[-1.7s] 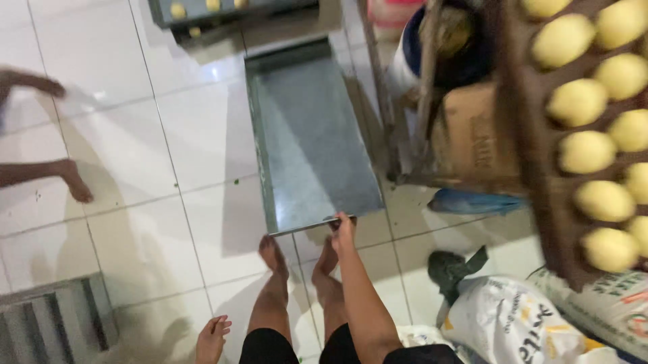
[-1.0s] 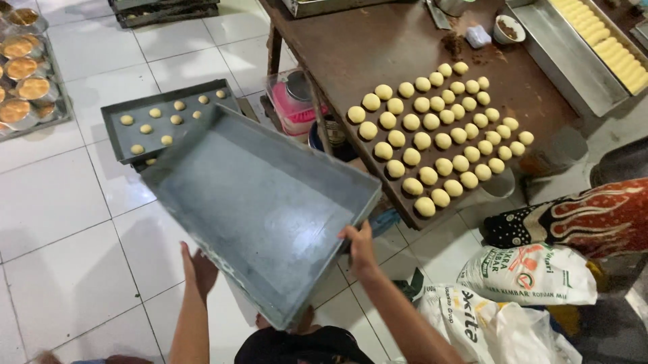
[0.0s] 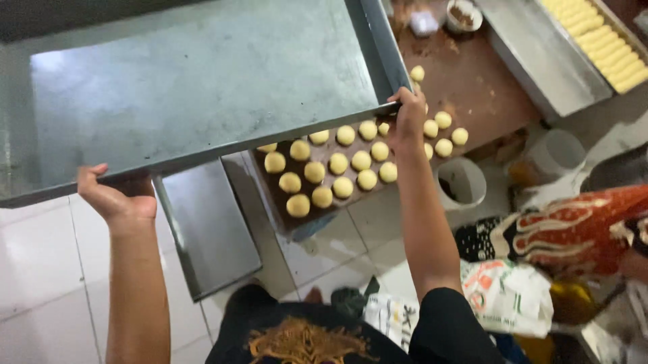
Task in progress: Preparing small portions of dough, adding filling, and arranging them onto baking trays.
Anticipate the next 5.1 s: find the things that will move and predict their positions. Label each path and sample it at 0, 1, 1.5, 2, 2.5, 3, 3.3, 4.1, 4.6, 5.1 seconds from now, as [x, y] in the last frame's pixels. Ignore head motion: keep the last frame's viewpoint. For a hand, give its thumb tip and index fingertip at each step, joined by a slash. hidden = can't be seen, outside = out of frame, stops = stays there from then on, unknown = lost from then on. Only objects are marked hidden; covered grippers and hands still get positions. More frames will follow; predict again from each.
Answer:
large metal baking tray: [197, 86] [236, 22] [231, 29] [240, 36] [259, 42] stops
yellow dough ball: [226, 129] [226, 129] [226, 129] [226, 129] [226, 129] [226, 129] [226, 129] [196, 110] [176, 108] [186, 107]
left hand: [98, 167]/[105, 153] [168, 84]/[160, 102] [167, 96]/[162, 123] [173, 113]/[163, 122] [195, 108]/[196, 123] [491, 187]/[457, 218] [348, 331]/[343, 339] [271, 343]/[280, 349] [229, 294]/[235, 291] [234, 288]/[239, 284]
right hand: [399, 94]/[394, 89] [387, 28]/[387, 34] [371, 24]/[363, 26] [374, 37]/[368, 30] [386, 27]/[386, 14] [363, 154]/[356, 150] [282, 162]/[278, 156] [200, 116]/[197, 99] [189, 117]/[164, 99] [199, 119]/[179, 104]

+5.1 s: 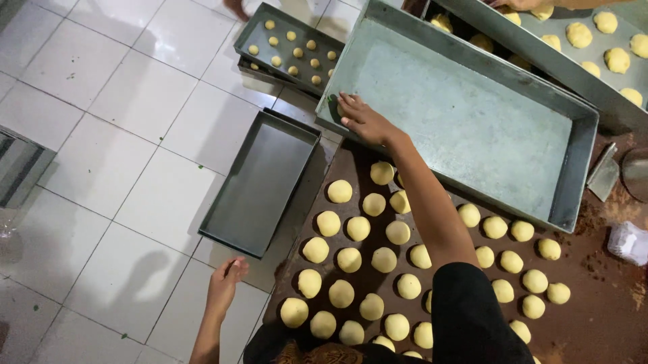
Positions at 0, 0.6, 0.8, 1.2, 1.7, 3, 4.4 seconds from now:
yellow dough ball: [340, 191] [340, 191] [340, 191] [340, 191] [340, 191] [392, 120] [397, 116]
left hand: [237, 261]/[244, 259] [242, 290]/[249, 289] [242, 292]/[249, 292] [231, 296]/[239, 296] [285, 181]/[291, 177] [343, 121]/[357, 104] [345, 138]/[349, 124]
right hand: [343, 118]/[340, 94] [352, 108]/[349, 88] [341, 104]/[344, 88] [351, 110]/[351, 92] [359, 146]/[361, 131] [387, 124]/[395, 113] [385, 124]/[400, 106]

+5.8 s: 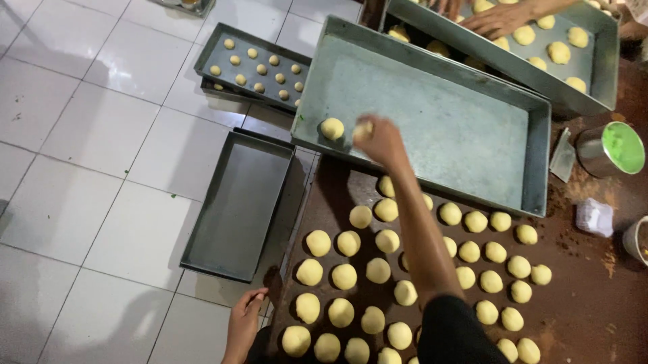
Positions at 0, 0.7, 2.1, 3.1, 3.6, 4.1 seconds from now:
yellow dough ball: [362, 130] [340, 64] stops
yellow dough ball: [360, 216] [360, 216] [350, 200] [376, 79] [386, 86] [386, 86]
yellow dough ball: [387, 186] [387, 186] [387, 186] [387, 186] [387, 186] [374, 181]
left hand: [260, 292]/[266, 292] [219, 326]/[223, 327] [277, 251]/[281, 241] [284, 252]/[285, 237] [282, 257]/[283, 239] [294, 257]/[288, 241]
right hand: [354, 138]/[359, 120] [335, 69]/[342, 58] [345, 205]/[352, 187] [374, 83]/[373, 72] [372, 157]/[373, 148] [363, 187]/[384, 171]

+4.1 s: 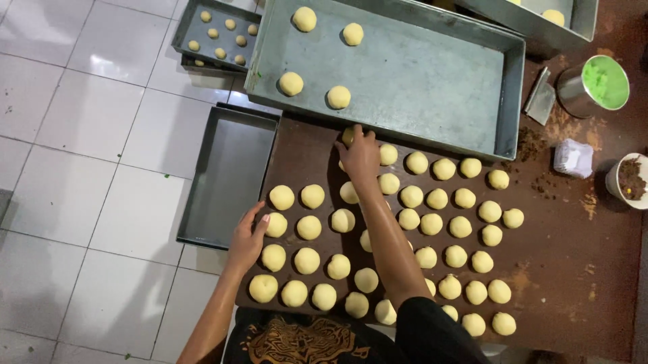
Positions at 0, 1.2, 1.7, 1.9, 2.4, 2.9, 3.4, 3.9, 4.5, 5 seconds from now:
yellow dough ball: [349, 136] [314, 47] stops
yellow dough ball: [343, 164] [343, 164] [357, 164] [364, 156] [389, 102] [381, 99] [370, 103] [362, 98] stops
yellow dough ball: [281, 197] [281, 197] [281, 197] [313, 194] [311, 182] [420, 104] [415, 112] [408, 113] stops
yellow dough ball: [417, 162] [417, 162] [417, 162] [417, 162] [417, 162] [417, 162] [417, 162] [417, 162] [396, 160] [459, 113]
left hand: [267, 217]/[263, 202] [264, 204]/[264, 189] [326, 216]/[317, 177] [320, 212]/[316, 181] [323, 194]/[321, 171] [423, 112]/[420, 83] [367, 117]/[373, 95] [377, 111]/[373, 87] [308, 212]/[298, 194] [362, 151]/[353, 129]
right hand: [337, 144]/[359, 125] [349, 106]/[353, 93] [351, 170]/[357, 149] [358, 161]/[363, 143] [381, 106]/[384, 90] [428, 106]/[429, 81] [412, 122]/[422, 100] [408, 122]/[417, 104] [390, 169]/[396, 150] [445, 121]/[460, 106]

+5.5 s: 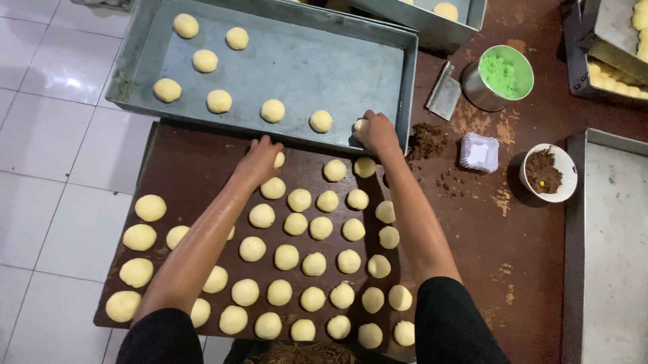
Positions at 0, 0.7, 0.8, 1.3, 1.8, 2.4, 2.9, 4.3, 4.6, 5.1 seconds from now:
yellow dough ball: [276, 159] [354, 76] [351, 85] [338, 88] stops
yellow dough ball: [335, 170] [335, 170] [335, 170] [335, 170] [312, 162] [294, 73] [299, 85] stops
yellow dough ball: [272, 188] [272, 188] [272, 188] [272, 188] [272, 188] [258, 113] [248, 60] [238, 66] stops
yellow dough ball: [222, 208] [222, 208] [222, 208] [222, 208] [222, 208] [222, 208] [222, 208] [222, 208] [205, 208] [234, 204]
yellow dough ball: [299, 199] [299, 199] [299, 199] [299, 199] [299, 199] [299, 199] [299, 199] [272, 209] [279, 199] [377, 61]
left hand: [275, 172]/[282, 147] [353, 88]/[352, 70] [348, 97]/[349, 78] [314, 138]/[310, 116] [230, 195]/[224, 174] [256, 191]/[265, 173] [251, 71]/[246, 43] [183, 234]/[177, 220] [225, 219]/[215, 193] [245, 214]/[233, 191]
right hand: [354, 134]/[363, 116] [374, 125]/[382, 109] [371, 127]/[378, 107] [361, 125]/[368, 108] [306, 168]/[310, 151] [283, 89]/[292, 66] [317, 132]/[322, 109] [270, 215]/[283, 191] [285, 205]/[289, 190] [371, 70]/[378, 53]

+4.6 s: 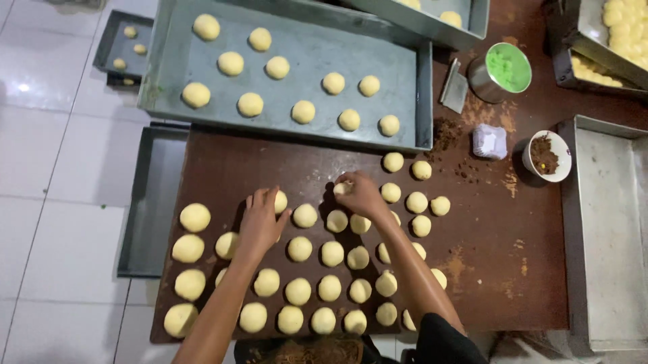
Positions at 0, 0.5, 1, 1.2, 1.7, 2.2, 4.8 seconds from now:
yellow dough ball: [370, 86] [370, 86] [370, 86] [370, 86] [370, 86] [368, 91] [389, 83]
yellow dough ball: [277, 201] [273, 212] [268, 204] [297, 125] [345, 57] [358, 50] [358, 50]
yellow dough ball: [342, 189] [399, 66] [389, 71] [390, 67] [396, 60] stops
left hand: [289, 211]/[276, 188] [302, 206]/[290, 186] [296, 194]/[286, 180] [328, 122]/[319, 102] [353, 66]/[350, 44] [332, 84]/[326, 69] outside
right hand: [340, 196]/[342, 182] [397, 71]/[404, 56] [385, 73]/[390, 62] [385, 76]/[396, 51] [388, 85]/[390, 73] [361, 97]/[372, 81] [272, 61]/[273, 47]

